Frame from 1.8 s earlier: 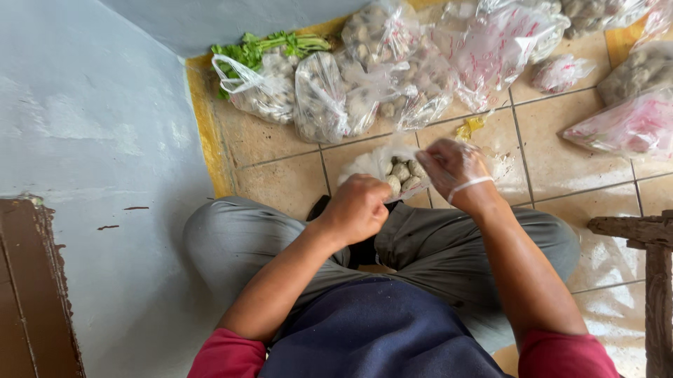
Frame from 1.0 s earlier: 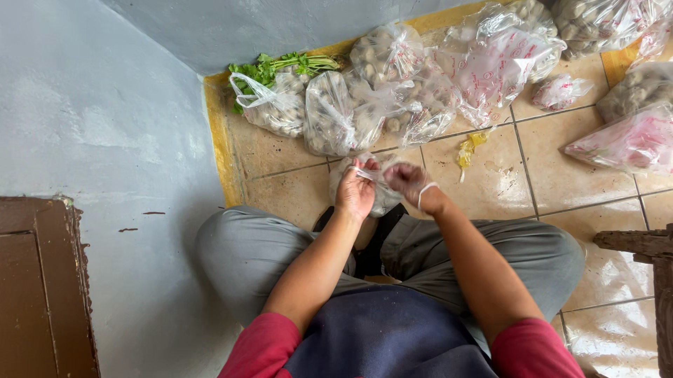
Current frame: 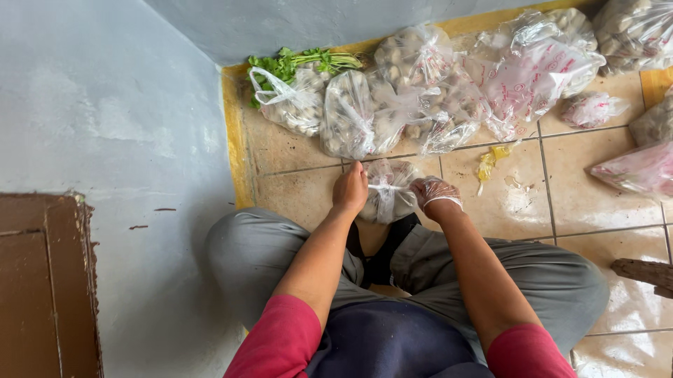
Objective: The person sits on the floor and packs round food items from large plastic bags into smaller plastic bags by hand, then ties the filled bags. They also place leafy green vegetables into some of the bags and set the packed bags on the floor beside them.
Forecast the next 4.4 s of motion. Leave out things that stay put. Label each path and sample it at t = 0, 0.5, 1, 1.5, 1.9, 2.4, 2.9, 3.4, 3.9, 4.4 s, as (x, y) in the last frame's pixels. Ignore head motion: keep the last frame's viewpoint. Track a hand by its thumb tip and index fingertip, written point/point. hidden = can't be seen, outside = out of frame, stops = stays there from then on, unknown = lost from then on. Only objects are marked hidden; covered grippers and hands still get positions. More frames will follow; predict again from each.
left hand: (367, 173)/(362, 167) (375, 198)/(382, 179) (371, 185)/(365, 186) (400, 190)/(396, 198) (373, 163)/(377, 172) (384, 203)/(399, 184) (377, 171)/(382, 155) (364, 251)/(375, 234) (363, 266)/(371, 240) (386, 217)/(385, 197)
right hand: (410, 187)/(413, 185) (386, 202)/(389, 183) (412, 190)/(412, 189) (390, 190)/(387, 183) (381, 191)/(376, 192) (382, 204)/(381, 202) (447, 166)/(459, 155) (508, 124)/(514, 124) (526, 98)/(540, 95) (497, 118)/(502, 115)

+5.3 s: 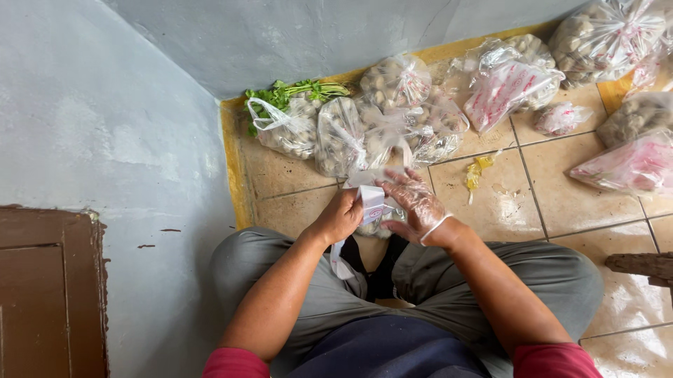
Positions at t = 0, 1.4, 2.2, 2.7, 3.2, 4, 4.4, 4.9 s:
clear carrier bag with red print: (373, 197) (367, 183) (377, 174) (360, 175) (369, 194) (394, 169) (347, 155) (325, 178)
left hand: (367, 196)/(382, 194) (370, 184)/(363, 175) (338, 177)/(344, 179) (359, 195)/(361, 199) (356, 192)/(361, 184) (318, 175)/(318, 175) (305, 171)/(303, 141) (320, 171)/(308, 157)
right hand: (389, 219)/(383, 184) (378, 188)/(374, 179) (394, 176)/(405, 181) (362, 205)/(371, 194) (409, 182)/(413, 172) (475, 136)/(470, 142) (389, 171)/(389, 148) (383, 210)/(375, 185)

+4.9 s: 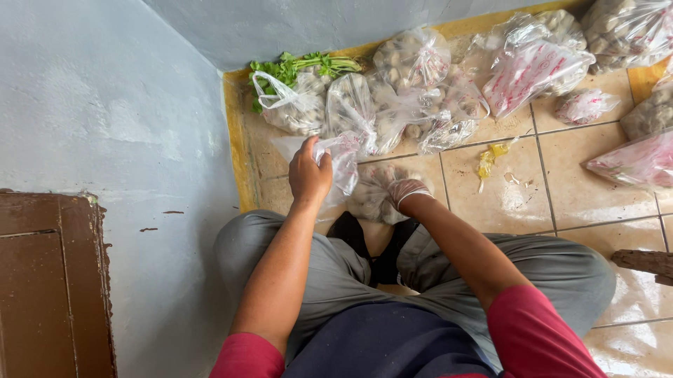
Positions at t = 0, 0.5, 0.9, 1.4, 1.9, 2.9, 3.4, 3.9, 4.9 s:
small clear bag of meatballs: (379, 192) (443, 221) (397, 216) (412, 203) (392, 198) (391, 190) stops
clear carrier bag with red print: (332, 160) (358, 159) (381, 184) (415, 197) (399, 196) (405, 190) (403, 187) stops
small yellow seasoning packet: (485, 168) (485, 168) (485, 168) (485, 168) (485, 168) (485, 168) (475, 170) (441, 179) (360, 201)
left hand: (327, 152)/(315, 137) (354, 149)/(347, 139) (366, 213)/(370, 195) (410, 279)/(414, 276) (350, 195)/(357, 206) (367, 200)/(366, 202) (367, 198)/(366, 184) (366, 197)/(361, 177) (340, 122)/(335, 105)
right hand: (389, 193)/(382, 167) (459, 210)/(444, 201) (424, 185)/(409, 182) (444, 171)/(434, 168) (404, 183)/(403, 182) (474, 186)/(487, 186) (463, 172)/(487, 177) (478, 153)/(483, 160) (465, 192)/(464, 177)

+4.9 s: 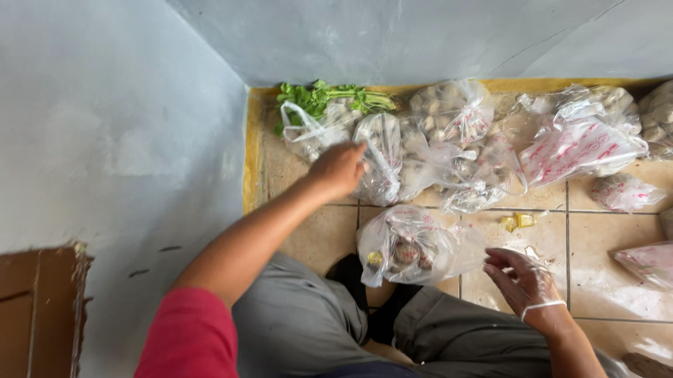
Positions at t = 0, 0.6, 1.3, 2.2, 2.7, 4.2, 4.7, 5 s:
celery bunch with roots: (331, 99) (325, 106) (330, 78) (303, 159) (301, 139) (322, 150) (268, 138) (274, 194)
leafy celery sprigs: hidden hidden hidden hidden hidden (388, 210) (515, 164) (520, 215)
left hand: (367, 164)/(364, 144) (371, 113)/(377, 98) (325, 93)/(330, 72) (317, 161)/(311, 120) (316, 156)/(310, 116) (328, 157)/(336, 150) (280, 140)/(256, 124) (408, 226)/(416, 226)
right hand: (487, 269)/(488, 250) (447, 276)/(444, 260) (442, 232)/(443, 224) (373, 126)/(366, 118) (305, 147)/(319, 131) (344, 153)/(346, 157) (586, 106)/(565, 120) outside/(635, 222)

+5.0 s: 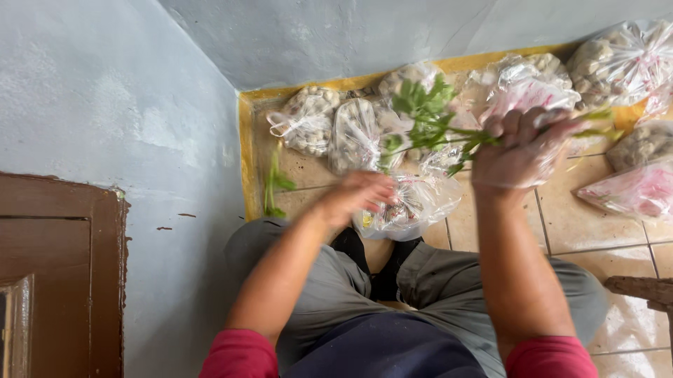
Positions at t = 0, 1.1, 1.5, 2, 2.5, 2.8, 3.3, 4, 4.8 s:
clear carrier bag with red print: (408, 208) (391, 205) (396, 210) (398, 209) (399, 208) (403, 206) (386, 205) (401, 214) (366, 204)
leafy celery sprigs: (457, 128) (455, 155) (383, 203) (396, 198) (404, 198) (404, 198) (390, 201) (402, 205) hidden
left hand: (386, 180)/(395, 184) (375, 217)/(362, 206) (363, 211)/(368, 198) (361, 206)/(367, 205) (367, 203)/(370, 205) (379, 209)/(373, 199) (419, 230)/(420, 226) (375, 225)/(375, 227) (374, 187)/(374, 185)
right hand: (584, 121)/(546, 127) (429, 182)/(421, 180) (403, 207)/(403, 198) (404, 229)/(414, 207) (444, 197)/(438, 198) (436, 183)/(430, 187) (408, 223)/(403, 211) (417, 185)/(414, 179) (395, 204)/(392, 199)

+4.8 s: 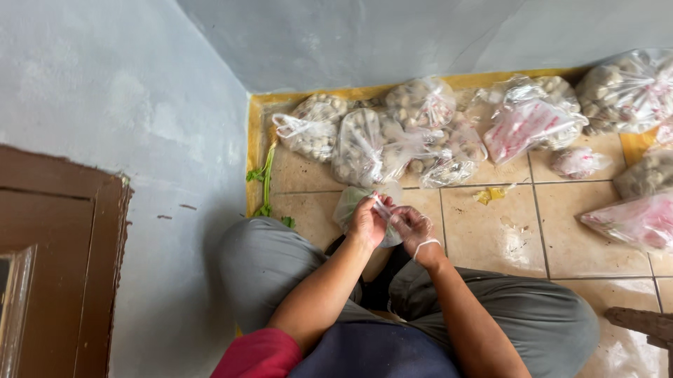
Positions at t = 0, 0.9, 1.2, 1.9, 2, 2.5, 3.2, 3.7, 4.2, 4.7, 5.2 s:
small clear bag of meatballs: hidden hidden hidden hidden hidden hidden hidden hidden (536, 228) (523, 249) (463, 230)
clear carrier bag with red print: (366, 212) (377, 224) (375, 221) (373, 215) (375, 213) (375, 217) (374, 220) (369, 218) (563, 211) (549, 242) (477, 226)
leafy celery sprigs: hidden (379, 229) (372, 226) (365, 201) (366, 198) (362, 201) (365, 202) (365, 215) (580, 189) (576, 209) (510, 194)
left hand: (375, 195)/(376, 194) (375, 201)/(372, 199) (357, 200)/(349, 201) (398, 210)/(395, 220) (393, 201)/(391, 211) (380, 202)/(376, 204) (369, 213)/(383, 195) (298, 163)/(302, 163) (332, 172)/(335, 172) (486, 192)/(535, 196) (428, 193)/(470, 191)
right hand: (394, 214)/(392, 209) (394, 217)/(393, 214) (400, 223)/(402, 222) (384, 216)/(378, 212) (378, 220)/(372, 215) (375, 222)/(369, 229) (394, 225)/(404, 217) (372, 210)/(382, 208) outside/(648, 188) outside (572, 180)/(552, 177)

